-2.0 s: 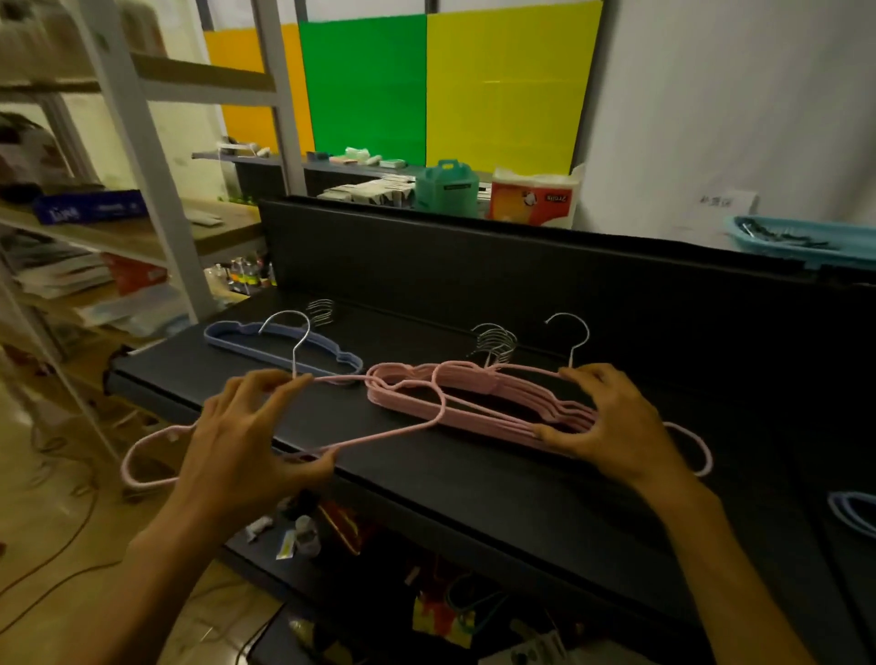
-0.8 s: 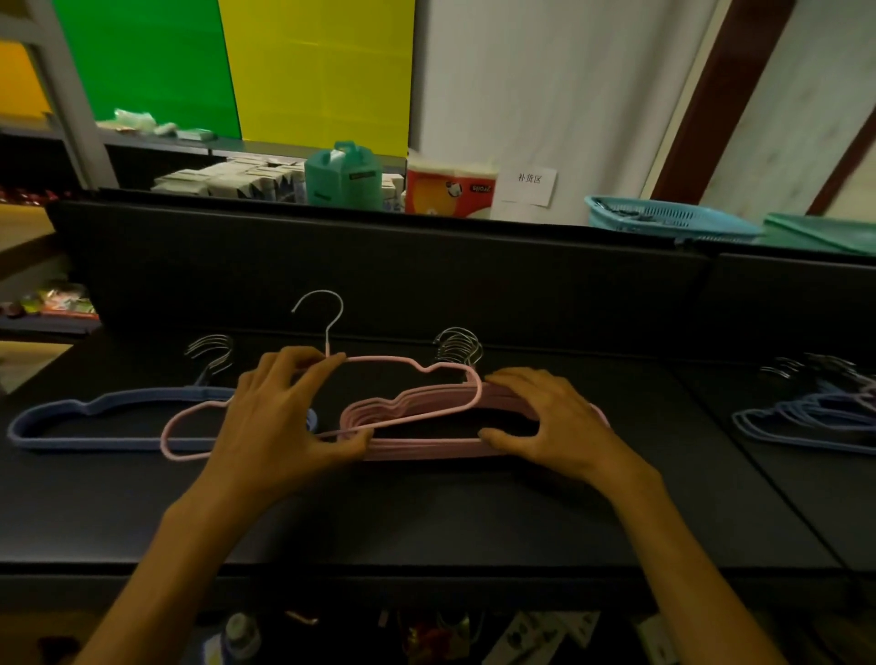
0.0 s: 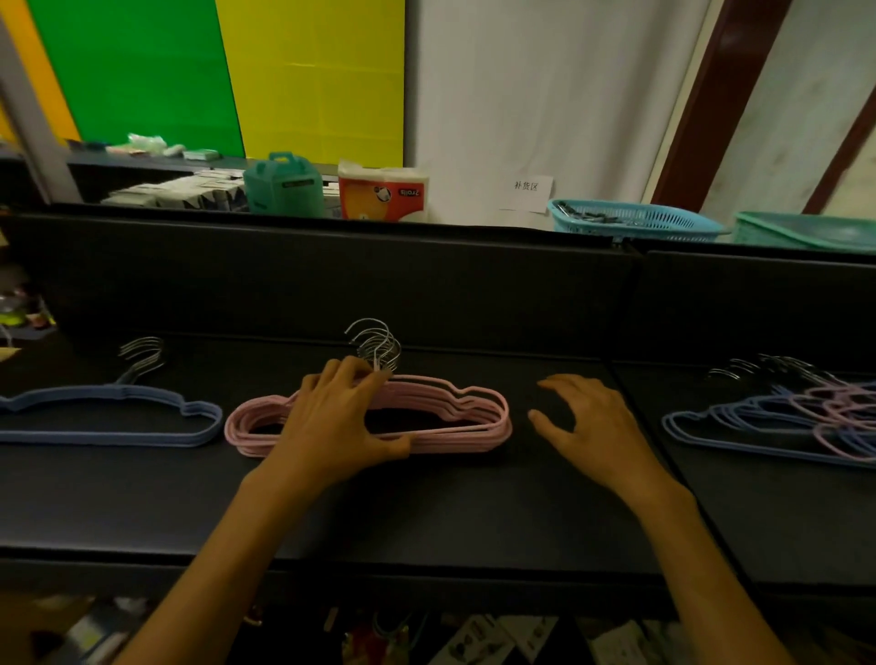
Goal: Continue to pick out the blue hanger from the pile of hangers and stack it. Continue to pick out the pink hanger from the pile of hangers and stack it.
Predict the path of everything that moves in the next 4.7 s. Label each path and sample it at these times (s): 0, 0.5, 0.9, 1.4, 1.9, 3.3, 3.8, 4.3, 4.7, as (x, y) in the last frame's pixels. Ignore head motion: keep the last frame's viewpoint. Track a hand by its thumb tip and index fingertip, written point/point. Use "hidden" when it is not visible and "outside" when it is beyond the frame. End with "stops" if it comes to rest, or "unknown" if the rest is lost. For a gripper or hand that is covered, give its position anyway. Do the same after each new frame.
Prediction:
left hand: (416, 439)/(395, 361) (409, 440)/(395, 363) (471, 427)/(463, 359) (714, 493)/(697, 412) outside outside outside outside outside
right hand: (528, 413)/(539, 374) (528, 415)/(540, 374) (569, 443)/(583, 401) (869, 561)/outside outside outside outside outside outside

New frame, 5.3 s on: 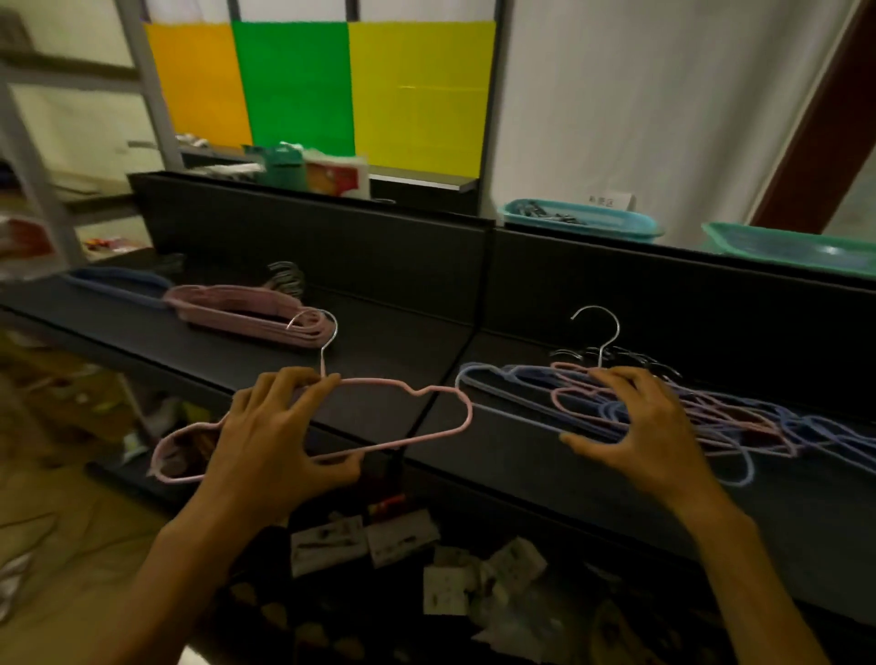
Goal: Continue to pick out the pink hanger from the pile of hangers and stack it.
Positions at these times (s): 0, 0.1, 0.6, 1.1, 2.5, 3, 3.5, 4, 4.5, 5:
pink hanger: (315, 424) (264, 423) (138, 380) (189, 306) (246, 304) stops
blue hanger: (600, 414) (545, 402) (377, 348) (378, 309) (346, 308) (209, 279) (93, 273) (119, 272) (112, 273) (100, 274)
left hand: (362, 461)/(336, 381) (307, 460)/(286, 380) (170, 398)/(154, 349) (198, 322)/(207, 280) (211, 298)/(222, 260) (97, 292)/(109, 258) (2, 279)/(16, 246) (52, 256)/(67, 225) (76, 259)/(96, 232) (64, 279)/(92, 250)
right hand: (564, 442)/(590, 370) (510, 428)/(538, 360) (349, 369)/(376, 314) (356, 324)/(389, 281) (325, 322)/(362, 281) (189, 295)/(227, 255) (73, 284)/(113, 251) (96, 279)/(141, 256) (93, 280)/(135, 258) (90, 285)/(124, 262)

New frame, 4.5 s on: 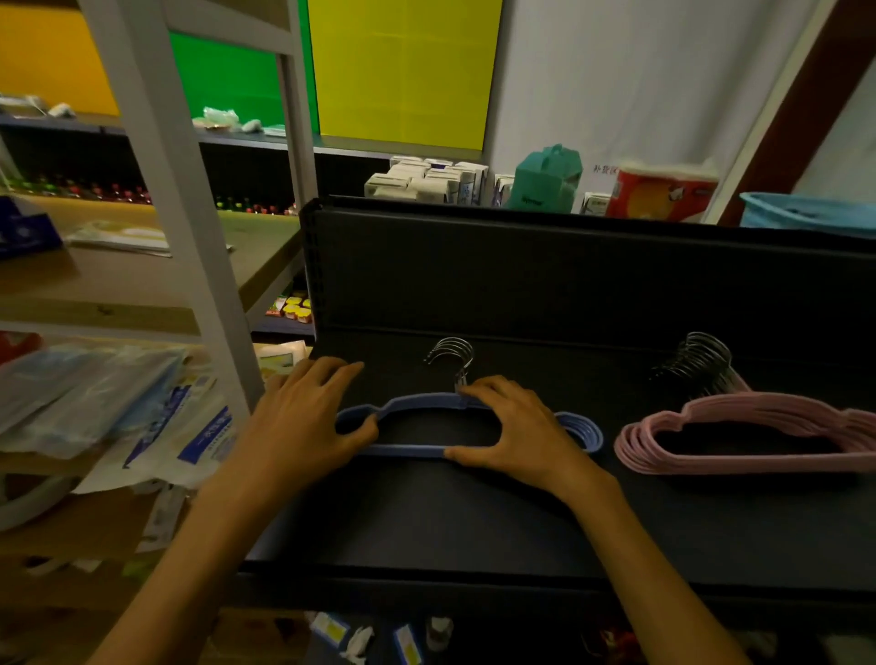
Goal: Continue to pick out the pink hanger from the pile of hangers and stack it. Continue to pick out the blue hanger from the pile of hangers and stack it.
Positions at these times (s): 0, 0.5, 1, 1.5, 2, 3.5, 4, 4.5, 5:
left hand: (383, 414)/(366, 346) (435, 471)/(423, 391) (700, 540)/(677, 442) outside outside outside outside outside outside
right hand: (445, 448)/(456, 378) (560, 480)/(579, 414) outside outside outside outside outside outside outside

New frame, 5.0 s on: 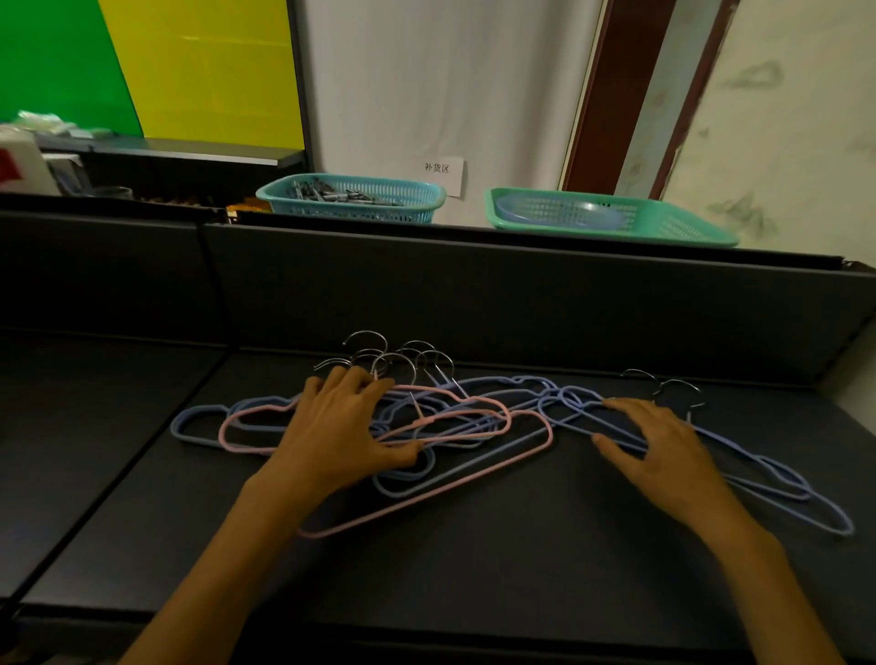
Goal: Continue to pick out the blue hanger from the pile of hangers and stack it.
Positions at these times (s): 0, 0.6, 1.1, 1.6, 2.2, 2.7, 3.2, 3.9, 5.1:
pink hanger: (364, 421) (352, 436) (322, 433) (418, 412) (487, 412) (467, 420) (419, 433) outside outside
blue hanger: (677, 444) (677, 444) (677, 444) (677, 444) (700, 443) (704, 448) (696, 446) (189, 494) outside
left hand: (426, 448)/(395, 370) (414, 460)/(383, 386) (386, 467)/(355, 381) (478, 457)/(439, 382) (554, 454)/(510, 369) (533, 462)/(483, 391) (487, 477)/(439, 391) outside outside
right hand: (593, 442)/(602, 398) (585, 438)/(592, 397) (584, 441)/(592, 398) (629, 449)/(648, 402) (660, 453)/(683, 407) (662, 462)/(687, 409) (654, 467)/(681, 392) (161, 544)/(211, 427) outside/(23, 325)

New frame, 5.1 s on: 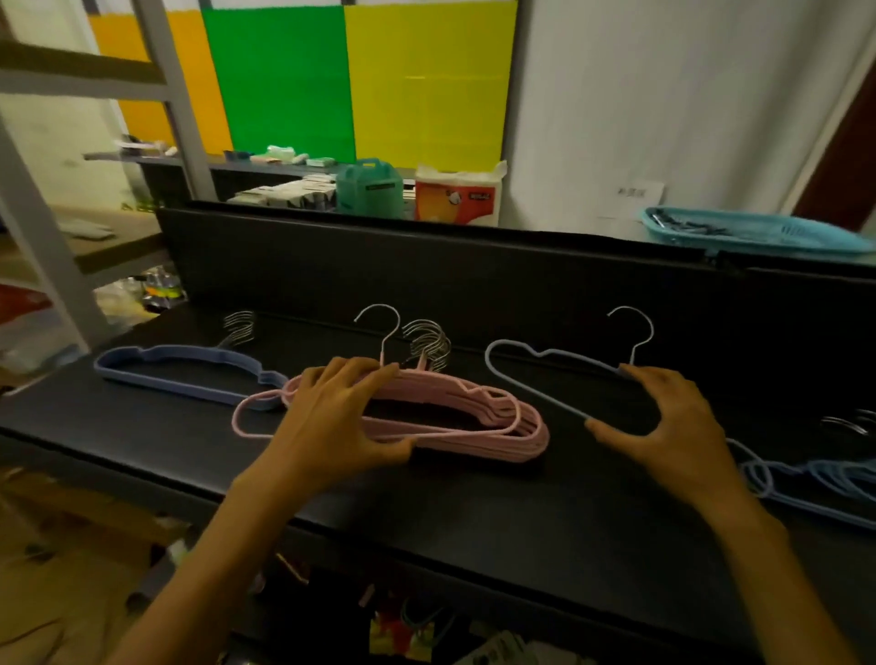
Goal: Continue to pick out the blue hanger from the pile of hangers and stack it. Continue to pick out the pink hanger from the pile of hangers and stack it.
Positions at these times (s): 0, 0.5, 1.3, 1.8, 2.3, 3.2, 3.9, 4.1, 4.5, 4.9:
pink hanger: (378, 406) (408, 398) (402, 403) stops
blue hanger: (624, 407) (638, 421) (534, 391) (307, 379) (199, 373) (207, 371) (206, 373) (206, 373) hidden hidden
left hand: (416, 443)/(400, 360) (431, 426)/(434, 353) (317, 402)/(312, 341) (86, 410)/(93, 353) (21, 379)/(35, 327) (119, 351)/(139, 307) (186, 441)/(229, 376) (266, 493)/(311, 424) (622, 663)/(650, 529) outside
right hand: (590, 426)/(625, 361) (592, 435)/(640, 375) (489, 413)/(526, 343) (238, 405)/(281, 338) (123, 387)/(170, 330) (142, 376)/(186, 325) (237, 505)/(310, 460) (362, 603)/(431, 554) outside outside

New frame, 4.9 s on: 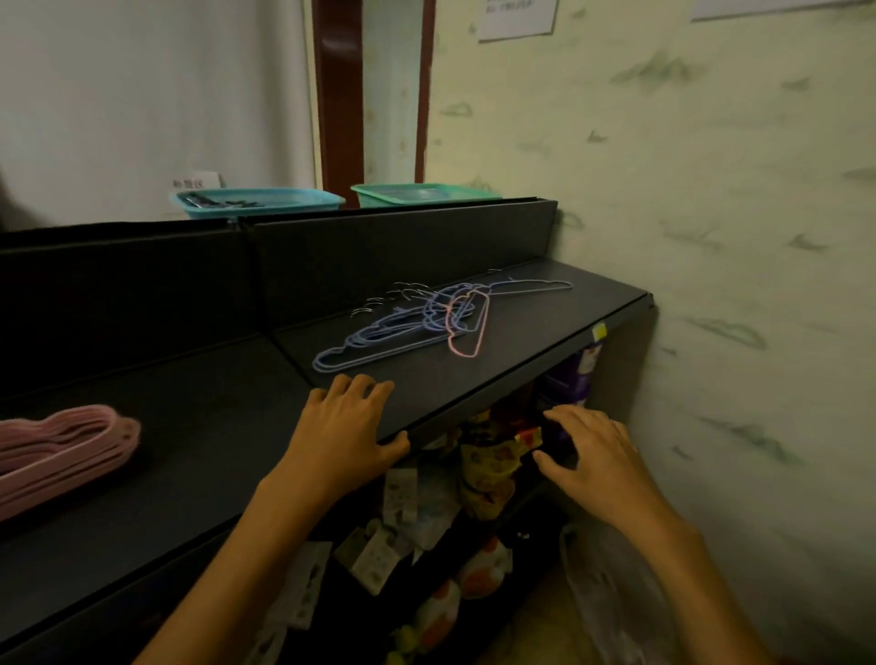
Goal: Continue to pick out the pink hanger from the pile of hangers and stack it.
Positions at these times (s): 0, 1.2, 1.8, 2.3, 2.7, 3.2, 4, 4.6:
pink hanger: (468, 322) (468, 322) (465, 323) (464, 322) (466, 320) (471, 325) (297, 562) outside
blue hanger: (524, 287) (524, 287) (528, 284) (530, 285) (539, 279) (537, 277) (427, 351) (222, 411)
left hand: (414, 425)/(396, 367) (494, 309)/(459, 282) (489, 313)/(450, 291) (489, 313)/(448, 296) (493, 316)/(450, 292) (506, 323)/(453, 306) (382, 509)/(267, 510) outside
right hand: (535, 451)/(541, 410) (527, 297)/(523, 279) (520, 290)/(509, 275) (521, 293)/(512, 273) (529, 288)/(523, 266) (535, 292)/(519, 265) (431, 381)/(390, 333) (199, 464)/(178, 386)

